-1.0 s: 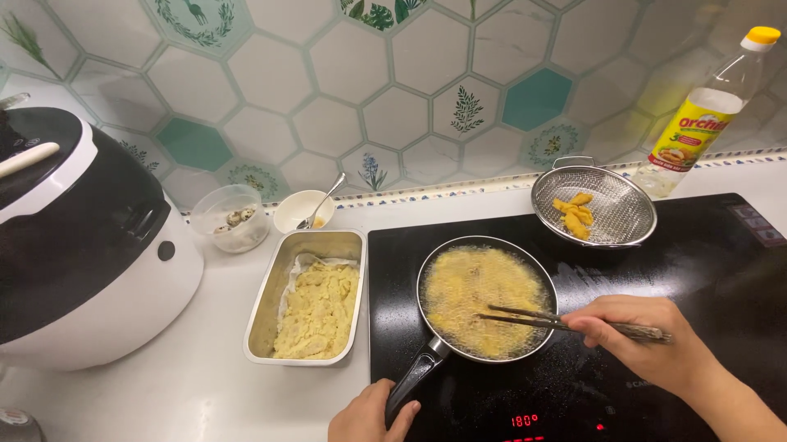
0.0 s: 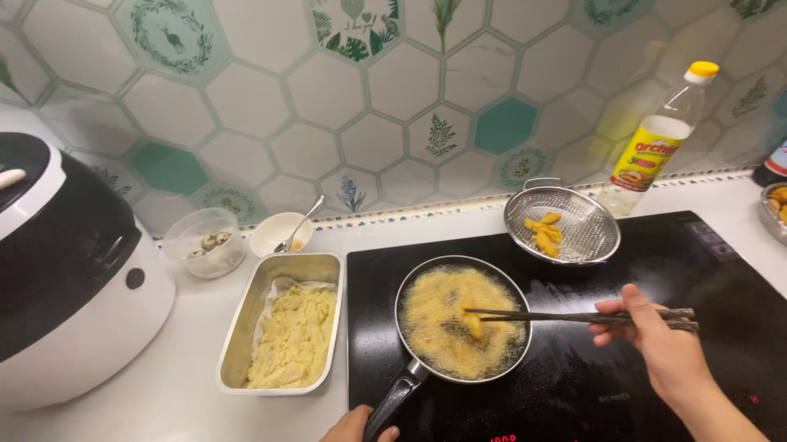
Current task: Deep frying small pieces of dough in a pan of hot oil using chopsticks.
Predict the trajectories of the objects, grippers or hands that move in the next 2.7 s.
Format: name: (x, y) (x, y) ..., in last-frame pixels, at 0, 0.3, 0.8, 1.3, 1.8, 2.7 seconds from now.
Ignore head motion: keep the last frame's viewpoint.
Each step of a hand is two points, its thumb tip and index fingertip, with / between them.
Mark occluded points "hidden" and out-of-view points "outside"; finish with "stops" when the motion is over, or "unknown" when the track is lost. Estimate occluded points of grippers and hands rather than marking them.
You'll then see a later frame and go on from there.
pair of dark chopsticks: (580, 318) (583, 309) (601, 273) (532, 332) (577, 313) (574, 314)
golden fried dough piece: (472, 322) (467, 311) (570, 237) stops
golden fried dough piece: hidden hidden hidden hidden (450, 349) (459, 327)
right hand: (638, 290)/(606, 308) (632, 281)/(605, 300) (633, 256)/(619, 254) (542, 331)/(530, 328) (629, 278)/(596, 301) (625, 280)/(592, 307)

